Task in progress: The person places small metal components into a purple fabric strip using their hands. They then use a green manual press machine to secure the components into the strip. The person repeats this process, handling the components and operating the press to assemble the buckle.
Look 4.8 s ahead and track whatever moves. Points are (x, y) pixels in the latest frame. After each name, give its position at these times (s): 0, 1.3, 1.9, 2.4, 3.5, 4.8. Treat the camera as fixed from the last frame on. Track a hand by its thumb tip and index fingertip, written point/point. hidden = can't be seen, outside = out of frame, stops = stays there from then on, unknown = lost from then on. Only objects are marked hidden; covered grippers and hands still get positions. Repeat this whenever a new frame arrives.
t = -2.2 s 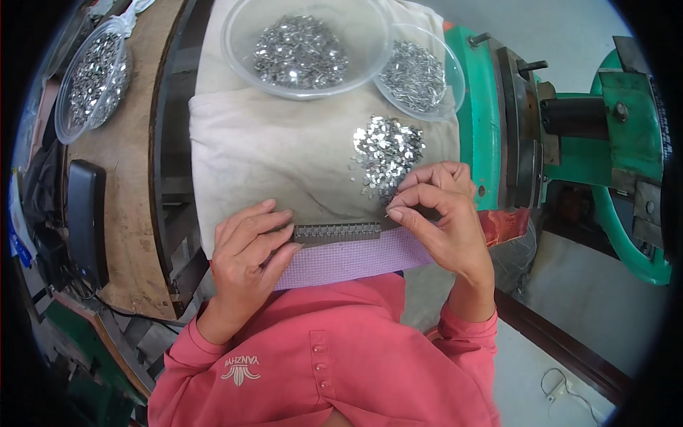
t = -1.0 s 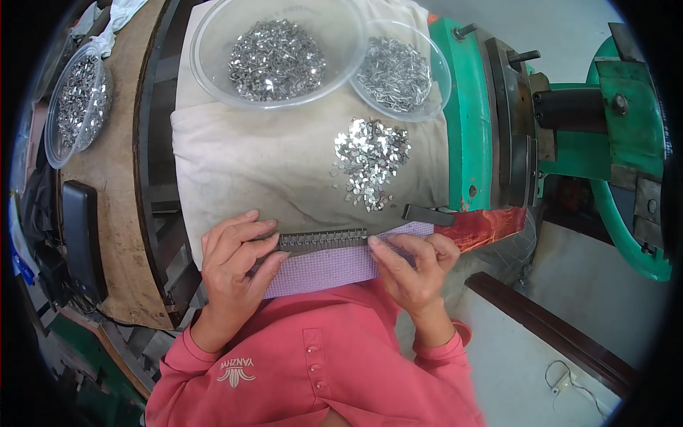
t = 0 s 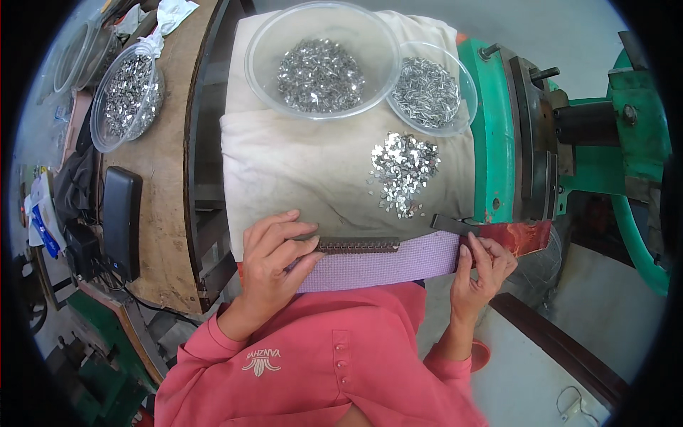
right hand: (461, 247)/(468, 235) (398, 252)/(398, 243) (397, 256)/(400, 246) (404, 255)/(407, 244) (403, 254)/(406, 244) (457, 244)/(470, 231)

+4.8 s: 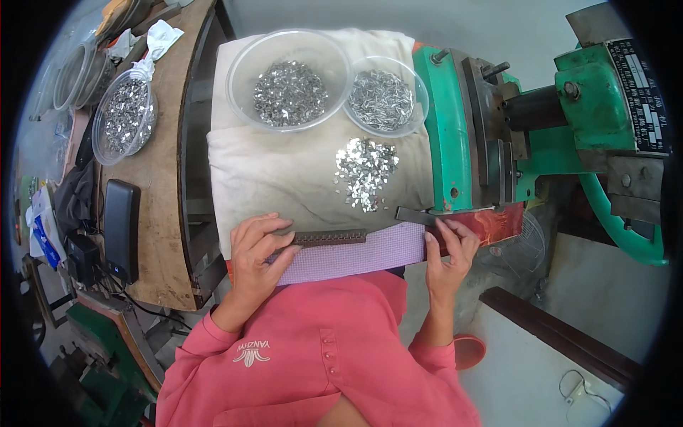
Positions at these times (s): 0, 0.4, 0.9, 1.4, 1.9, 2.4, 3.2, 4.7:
slotted dark metal jig strip: (328, 237) (327, 235) (329, 236) (329, 236) (325, 233) (330, 237) (429, 230) (506, 206)
flat steel cover bar: (420, 218) (420, 217) (421, 221) (351, 236) (322, 237) (328, 240) (441, 227) (508, 205)
left hand: (294, 250)/(287, 241) (293, 250)/(286, 238) (281, 248)/(276, 236) (277, 237)/(270, 239) (294, 239)/(283, 235) (295, 250)/(286, 238) (392, 235)/(410, 215) (510, 180)/(512, 176)
right hand: (427, 236)/(437, 222) (428, 231)/(438, 213) (427, 232)/(435, 218) (369, 244)/(371, 227) (346, 247)/(341, 227) (358, 247)/(365, 227) (451, 238)/(471, 226) (505, 227)/(514, 229)

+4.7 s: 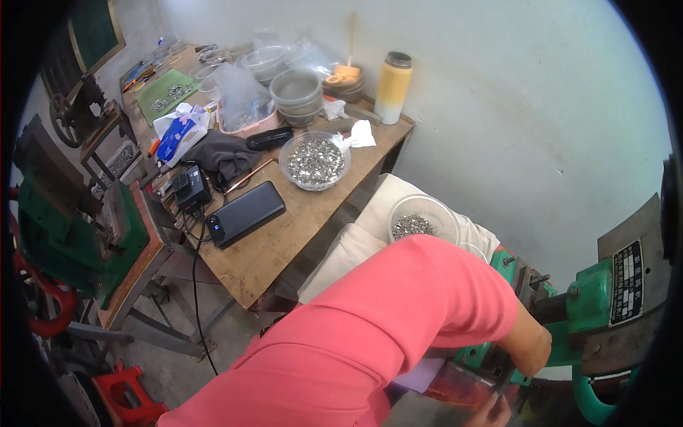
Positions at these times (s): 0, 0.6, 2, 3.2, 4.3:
slotted dark metal jig strip: (504, 380) hidden hidden (533, 335) (533, 335)
flat steel cover bar: (506, 377) hidden hidden (534, 333) (534, 333)
sliding steel die block: hidden hidden hidden (512, 349) (522, 332)
left hand: (515, 362)/(518, 361) (508, 360)/(512, 358) (510, 355)/(512, 351) (476, 365)/(513, 323) (501, 343)/(521, 300)
right hand: (497, 391)/(502, 397) (501, 380)/(506, 385) (531, 353)/(525, 351) (565, 419)/(576, 420) unknown

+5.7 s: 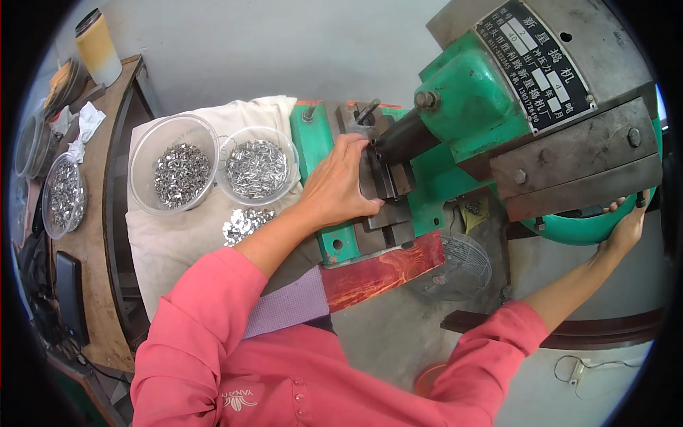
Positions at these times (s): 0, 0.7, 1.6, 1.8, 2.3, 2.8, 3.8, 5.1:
slotted dark metal jig strip: (385, 177) (385, 177) (385, 177) (385, 177) (386, 221) (391, 305) (203, 172) (234, 307)
flat steel cover bar: (385, 174) (385, 174) (385, 174) (385, 174) (386, 215) (362, 268) (170, 138) (301, 277)
green press handwheel: (592, 208) (605, 200) (567, 201) stops
sliding steel die block: (385, 179) (382, 202) (375, 211) (376, 211) (384, 213) stops
left hand: (376, 203)/(362, 141) (366, 230)/(359, 168) (364, 251)/(361, 168) (364, 251)/(362, 170) (365, 251)/(368, 173) (374, 269)/(370, 254) (174, 151)/(179, 126) (229, 322)/(220, 305)
right hand: (642, 193)/(628, 192) (628, 208)/(611, 206) (406, 199)/(399, 200) (397, 197)/(391, 201) (379, 248)/(389, 253) (403, 318)/(397, 316) (247, 168)/(251, 150) (242, 288)/(235, 283)

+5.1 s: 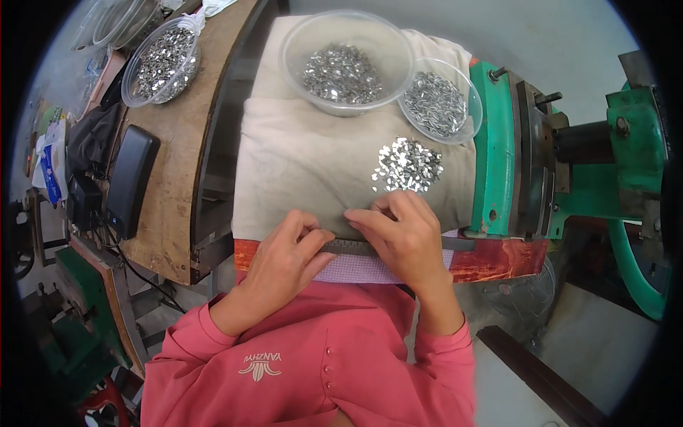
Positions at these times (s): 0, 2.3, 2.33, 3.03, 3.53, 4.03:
slotted dark metal jig strip: (357, 248) (373, 254) stops
left hand: (327, 260)/(328, 238) (347, 212)/(347, 202) (347, 212)/(347, 203) (334, 217)/(334, 208) (321, 241)/(319, 235) (342, 257)/(338, 250)
right hand: (363, 228)/(361, 219) (393, 215)/(395, 204) (392, 215)/(394, 204) (372, 224)/(377, 214) (387, 224)/(388, 211) (383, 218)/(385, 212)

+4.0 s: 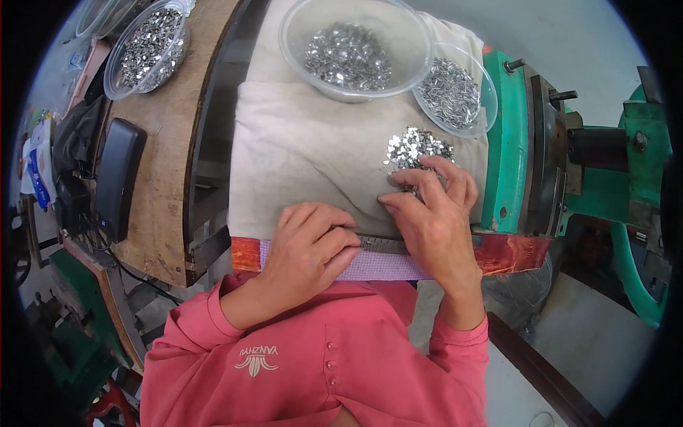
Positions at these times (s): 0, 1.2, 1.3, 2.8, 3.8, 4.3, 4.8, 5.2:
left hand: (351, 250)/(347, 243) (352, 253)/(352, 241) (354, 252)/(354, 241) (339, 212)/(342, 202) (353, 251)/(354, 244) (348, 257)/(347, 240) stops
right hand: (394, 209)/(396, 204) (400, 211)/(401, 204) (399, 208)/(400, 202) (392, 186)/(398, 181) (392, 246)/(395, 239) (389, 177)/(391, 170) (383, 188)/(385, 179) (385, 189)/(383, 182)

